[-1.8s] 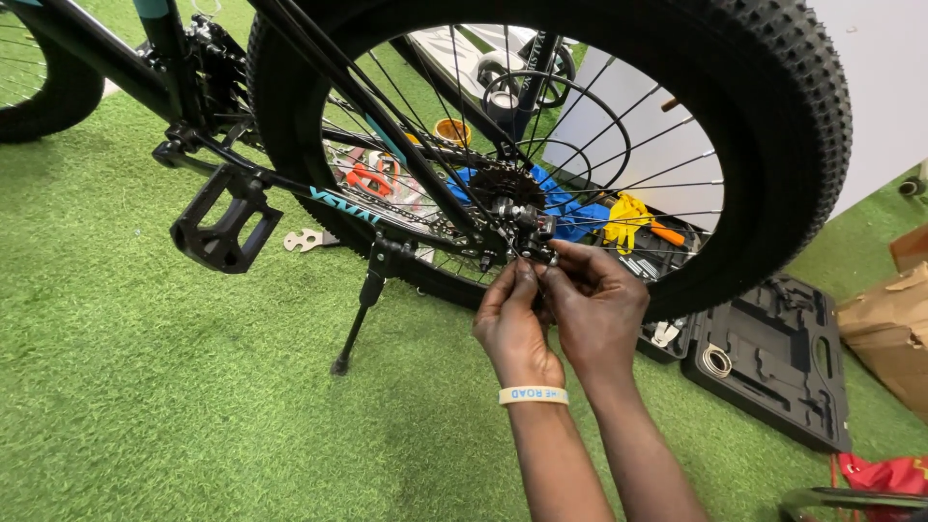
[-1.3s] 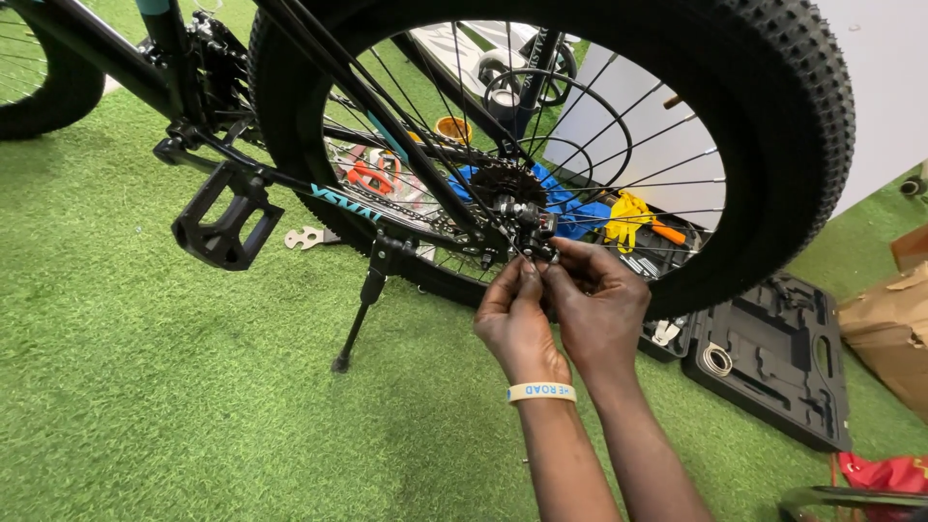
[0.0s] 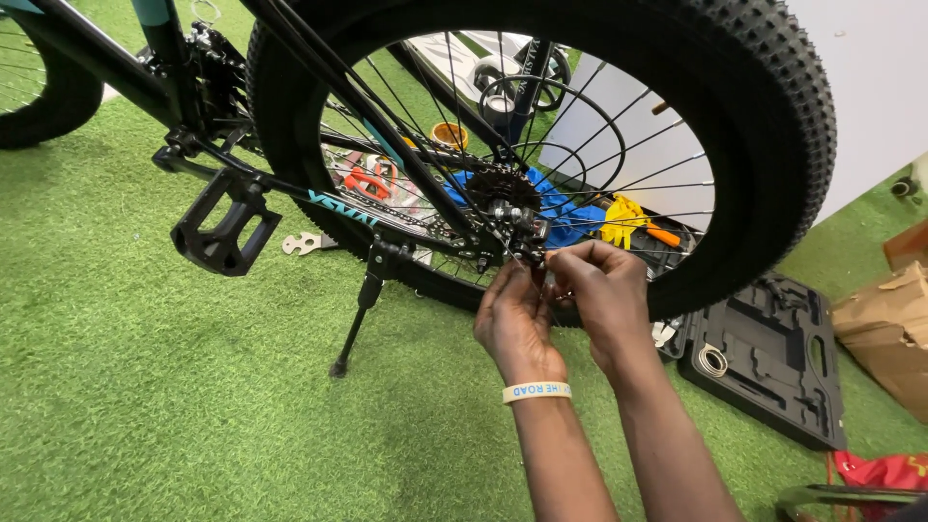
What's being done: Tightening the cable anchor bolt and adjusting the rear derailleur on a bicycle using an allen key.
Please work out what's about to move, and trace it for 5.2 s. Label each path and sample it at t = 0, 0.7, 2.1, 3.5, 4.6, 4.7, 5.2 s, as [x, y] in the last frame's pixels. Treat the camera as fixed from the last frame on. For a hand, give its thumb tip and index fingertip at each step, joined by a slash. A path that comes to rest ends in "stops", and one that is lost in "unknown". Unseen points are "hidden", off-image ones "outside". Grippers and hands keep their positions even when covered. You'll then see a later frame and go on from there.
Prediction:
silver allen key: [521, 465] [521, 465] [521, 465] [521, 465] [558, 450] [556, 459] [658, 282]
right hand: [550, 262]/[550, 266] [546, 255]/[557, 264] [558, 252]/[571, 291] [556, 242]/[590, 263] [578, 461]/[571, 431] [570, 466]/[573, 450] [678, 308]/[660, 300]

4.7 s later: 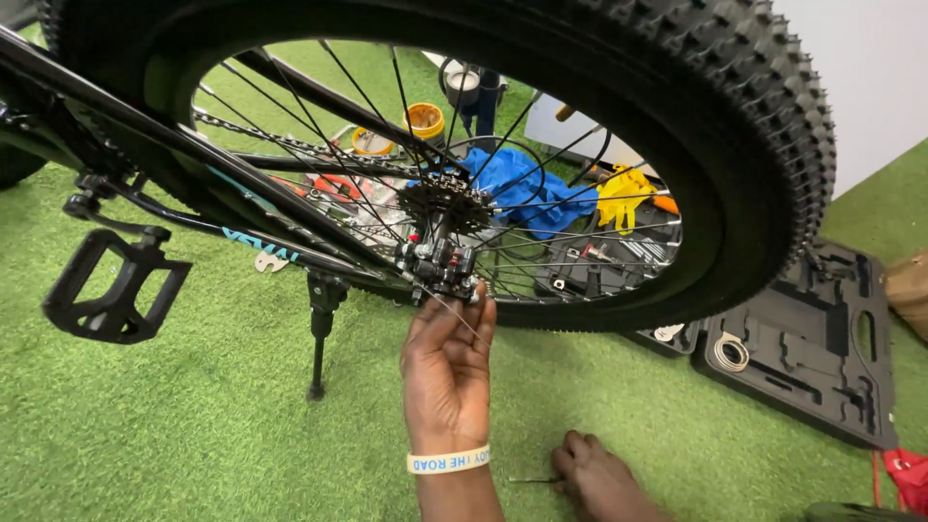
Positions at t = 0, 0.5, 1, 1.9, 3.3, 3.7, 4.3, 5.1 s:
silver allen key: [542, 480] [588, 337] [521, 291] [528, 280] [510, 288] [504, 304] [509, 298] [517, 302]
right hand: [558, 487]/[561, 469] [626, 362]/[609, 345] [565, 300]/[556, 287] [560, 306]/[560, 282] [556, 271]/[562, 248] [566, 328]/[553, 292] [546, 337]/[566, 301] [578, 270]/[560, 278]

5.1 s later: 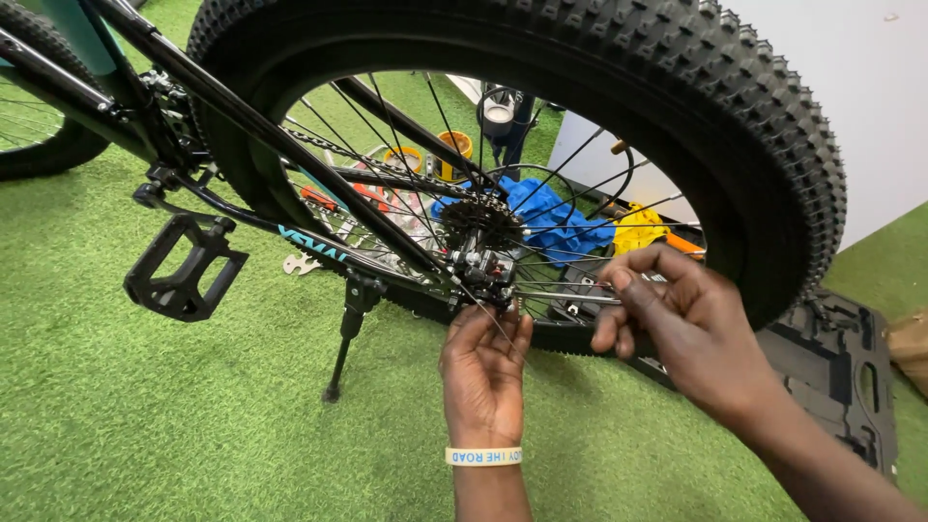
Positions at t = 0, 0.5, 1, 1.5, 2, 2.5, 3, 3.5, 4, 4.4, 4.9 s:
left hand: [495, 313]/[480, 307] [491, 313]/[489, 323] [491, 312]/[484, 315] [489, 311]/[481, 324] stops
right hand: [616, 281]/[597, 288] [604, 285]/[598, 310] [616, 347]/[595, 288] [612, 327]/[600, 280] [601, 318]/[609, 303] [611, 285]/[603, 273] [610, 303]/[603, 285] [605, 294]/[622, 277] [614, 344]/[608, 309] [613, 327]/[596, 307] [608, 315]/[597, 291]

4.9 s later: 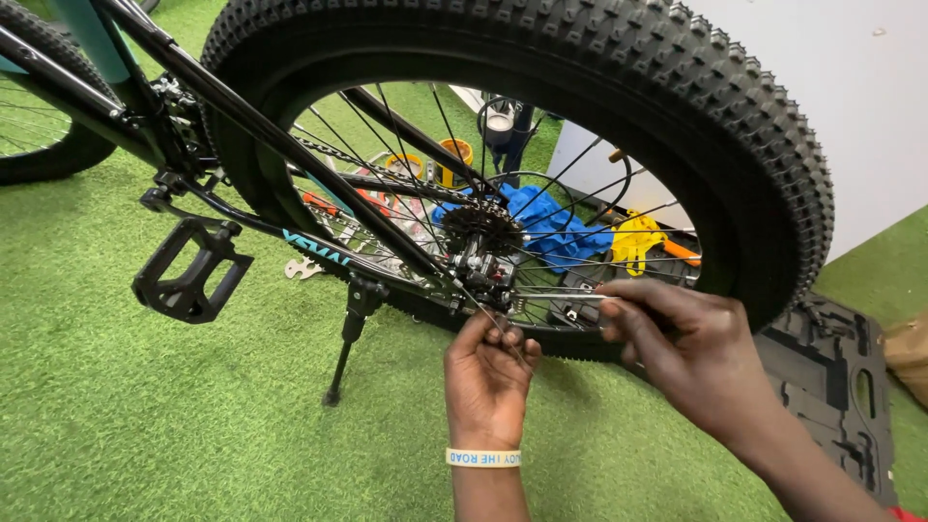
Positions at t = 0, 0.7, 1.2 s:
right hand: [606, 318]/[596, 294] [600, 310]/[597, 299] [613, 300]/[627, 336]

